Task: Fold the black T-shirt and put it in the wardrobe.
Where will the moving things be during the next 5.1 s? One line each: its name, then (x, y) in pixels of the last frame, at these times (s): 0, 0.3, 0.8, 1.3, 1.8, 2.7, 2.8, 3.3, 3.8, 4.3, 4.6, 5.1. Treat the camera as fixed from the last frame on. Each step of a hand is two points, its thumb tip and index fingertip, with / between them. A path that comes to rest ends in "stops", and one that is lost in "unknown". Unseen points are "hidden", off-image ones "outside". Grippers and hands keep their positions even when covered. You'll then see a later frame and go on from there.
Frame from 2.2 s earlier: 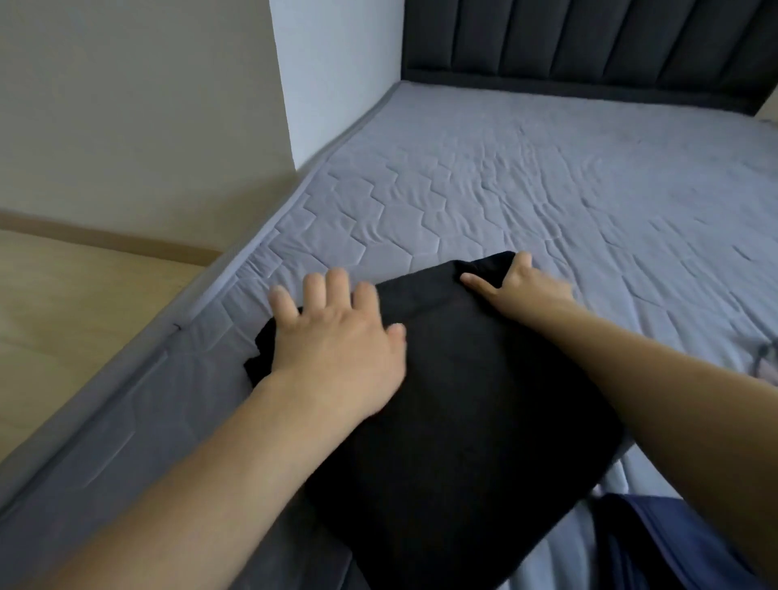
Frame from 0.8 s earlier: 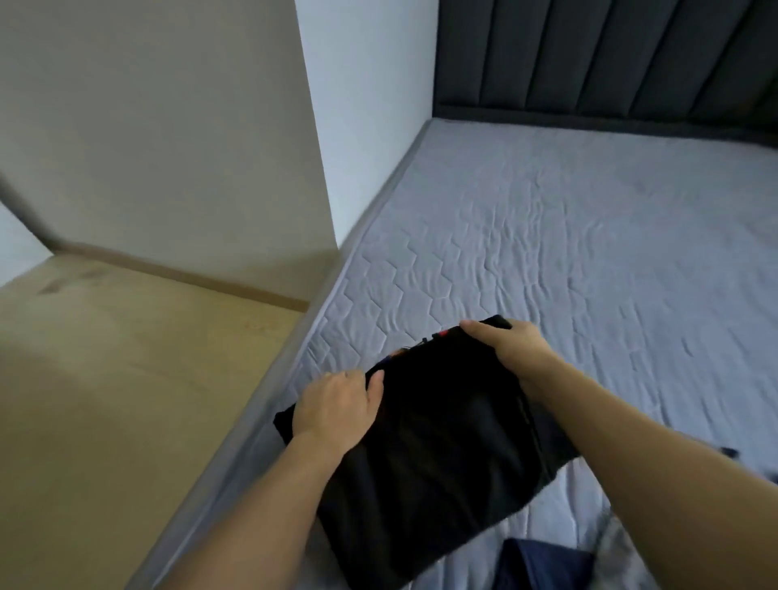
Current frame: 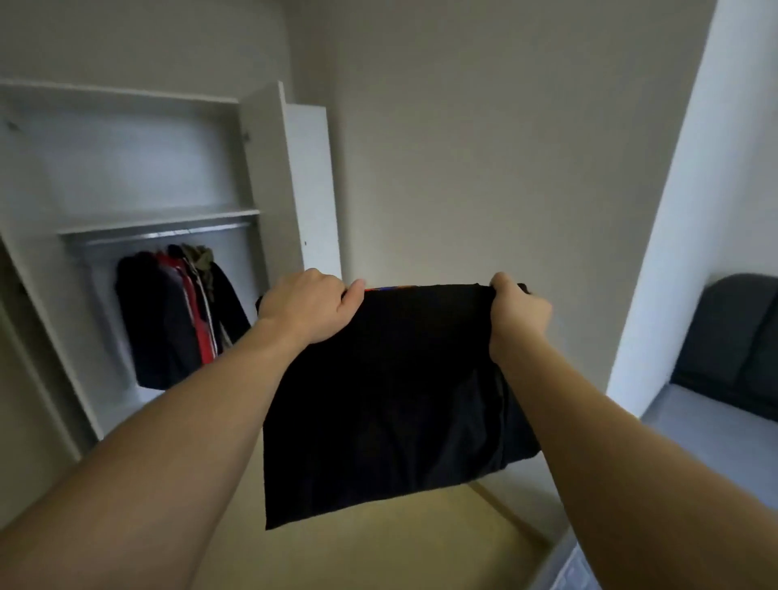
black T-shirt: (395, 395) (133, 237) (161, 216) (140, 191) (121, 178) (115, 214) (115, 213) (110, 210) (110, 205) (107, 181) (107, 181) hidden
left hand: (361, 278)/(325, 312) (212, 220)/(186, 237) (145, 199)/(135, 201) (101, 164)/(93, 164) (91, 150)/(83, 148) (108, 206)/(95, 205) (106, 206)/(93, 204) (103, 205)/(90, 203) (102, 203)/(91, 200) (157, 188)/(154, 180) (203, 197)/(204, 189) (280, 212)/(287, 201)
right hand: (493, 285)/(507, 302) (317, 228)/(318, 236) (226, 196)/(225, 201) (171, 167)/(167, 168) (151, 153)/(151, 163) (120, 205)/(127, 204) (119, 205)/(126, 204) (115, 204)/(123, 203) (118, 200)/(124, 199) (176, 190)/(183, 180) (218, 198)/(227, 187) (294, 224)/(308, 211)

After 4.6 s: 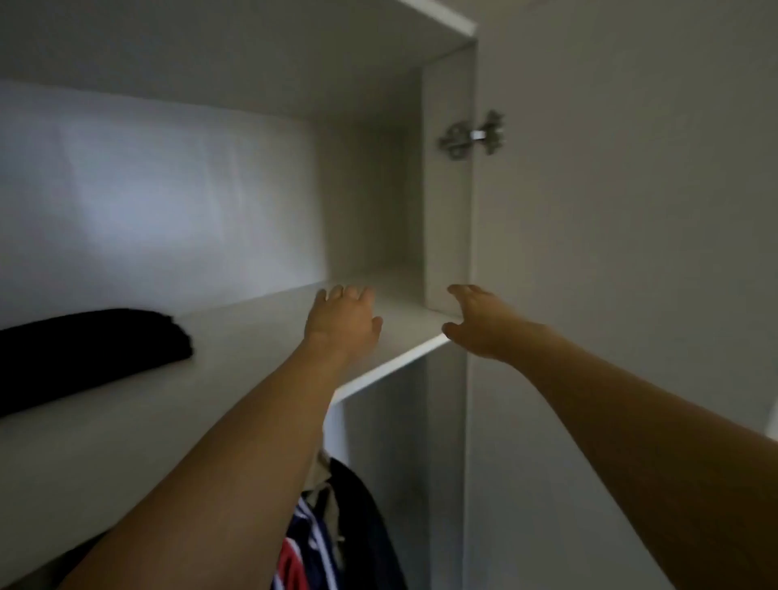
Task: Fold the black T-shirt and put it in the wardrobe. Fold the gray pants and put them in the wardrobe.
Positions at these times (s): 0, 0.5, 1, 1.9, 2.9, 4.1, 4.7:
left hand: (378, 316)/(366, 288) outside unknown
right hand: (443, 324)/(452, 285) outside unknown

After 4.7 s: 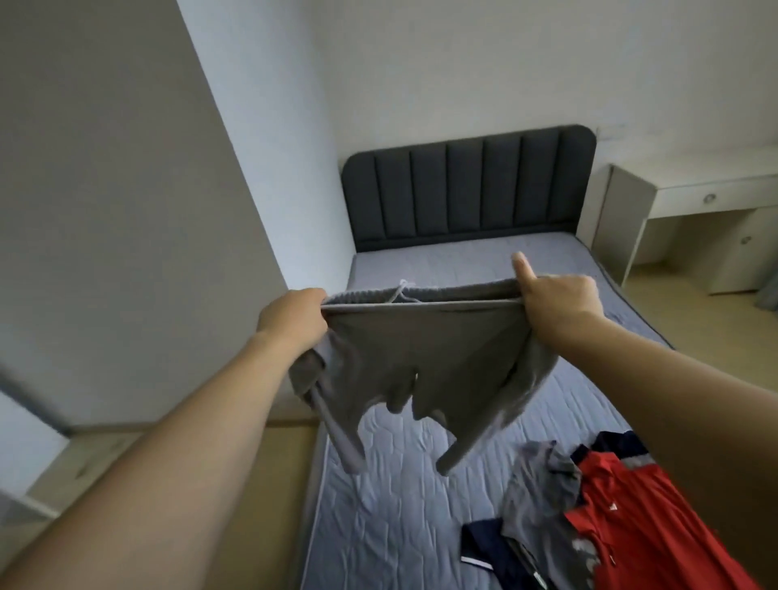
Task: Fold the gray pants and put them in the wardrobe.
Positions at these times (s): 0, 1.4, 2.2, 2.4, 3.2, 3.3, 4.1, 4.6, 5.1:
light gray shorts: (423, 359) (410, 514) (387, 541) (435, 548) (460, 553) (460, 554) (465, 523) (459, 536) (461, 541)
left hand: (310, 315)/(322, 313) (369, 473)/(355, 457) (362, 558)/(359, 557) (422, 562)/(423, 555) (422, 546)/(409, 532) (421, 537)/(408, 515) (460, 421)/(454, 420) (453, 430)/(446, 425) (464, 498)/(459, 476)
right hand: (530, 302)/(523, 257) (427, 471)/(428, 452) (381, 447)/(380, 448) (432, 445)/(431, 446) (491, 500)/(491, 498) (497, 505)/(495, 503) (484, 490)/(485, 497) (484, 518)/(495, 517) (485, 545)/(500, 553)

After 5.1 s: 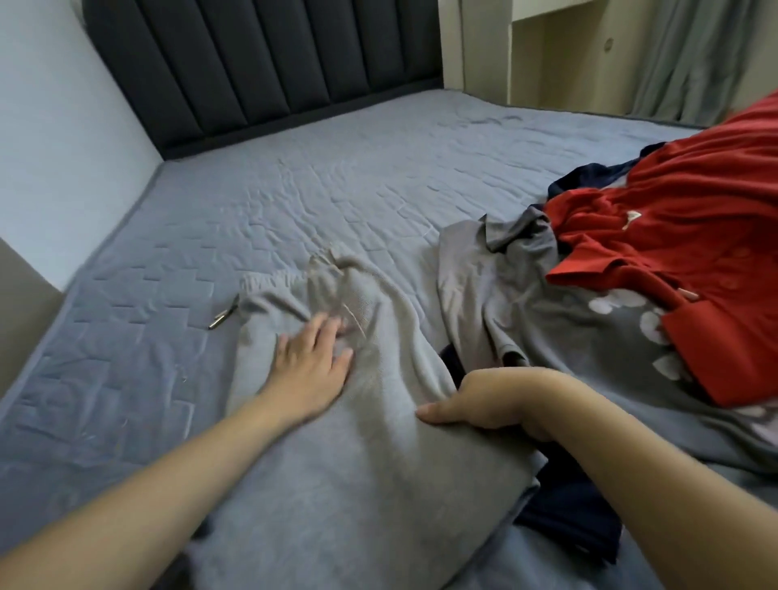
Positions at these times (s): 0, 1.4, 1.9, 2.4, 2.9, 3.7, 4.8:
light gray shorts: (359, 432) (319, 383) (303, 331) (312, 343) (93, 168) hidden hidden
left hand: (349, 349)/(336, 324) (185, 427)/(195, 416) (181, 270)/(184, 303) (269, 297)/(274, 315) outside unknown
right hand: (410, 408)/(454, 420) (423, 274)/(425, 285) (365, 233)/(367, 244) (329, 260)/(362, 268) (76, 64)/(116, 93) unknown

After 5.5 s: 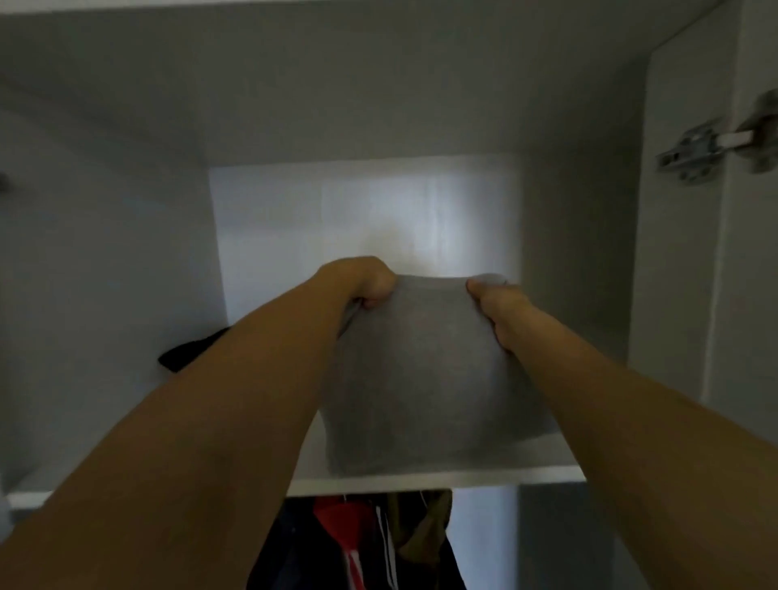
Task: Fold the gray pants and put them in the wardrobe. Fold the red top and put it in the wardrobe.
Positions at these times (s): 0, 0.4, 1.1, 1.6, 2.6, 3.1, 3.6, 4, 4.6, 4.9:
light gray shorts: (425, 377) (426, 378) (417, 348) (435, 337) hidden hidden hidden hidden hidden hidden
left hand: (366, 297)/(366, 301) (413, 365)/(408, 352) (411, 339)/(402, 328) (420, 320)/(410, 307) unknown
right hand: (465, 281)/(468, 294) (439, 347)/(451, 343) (431, 330)/(437, 322) (480, 329)/(490, 321) unknown

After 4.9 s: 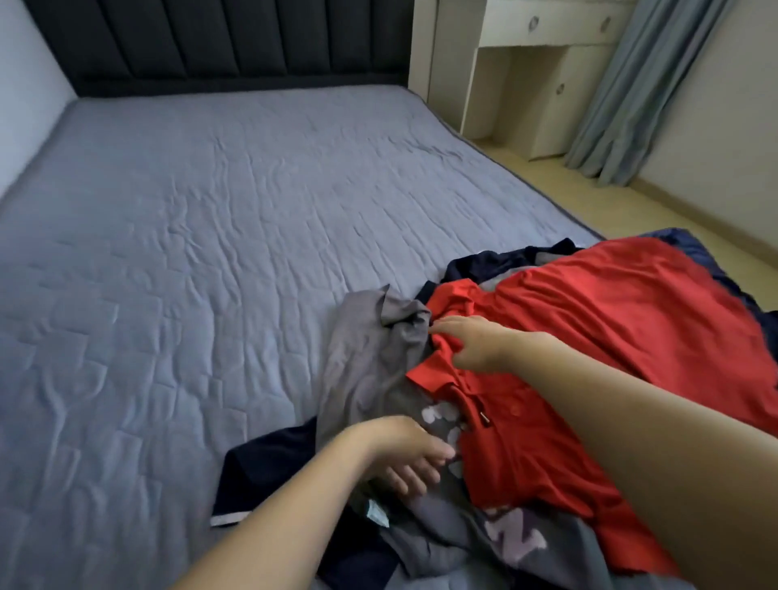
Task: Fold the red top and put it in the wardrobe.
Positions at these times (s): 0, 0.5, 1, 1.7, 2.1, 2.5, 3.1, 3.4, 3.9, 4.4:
red polo shirt: (608, 377) (574, 432) (322, 289) outside (137, 492) (163, 484) (155, 495) (95, 564) (135, 553) (200, 532)
left hand: (450, 455)/(443, 468) (454, 444)/(459, 445) outside unknown
right hand: (451, 357)/(427, 330) (431, 299)/(427, 288) unknown

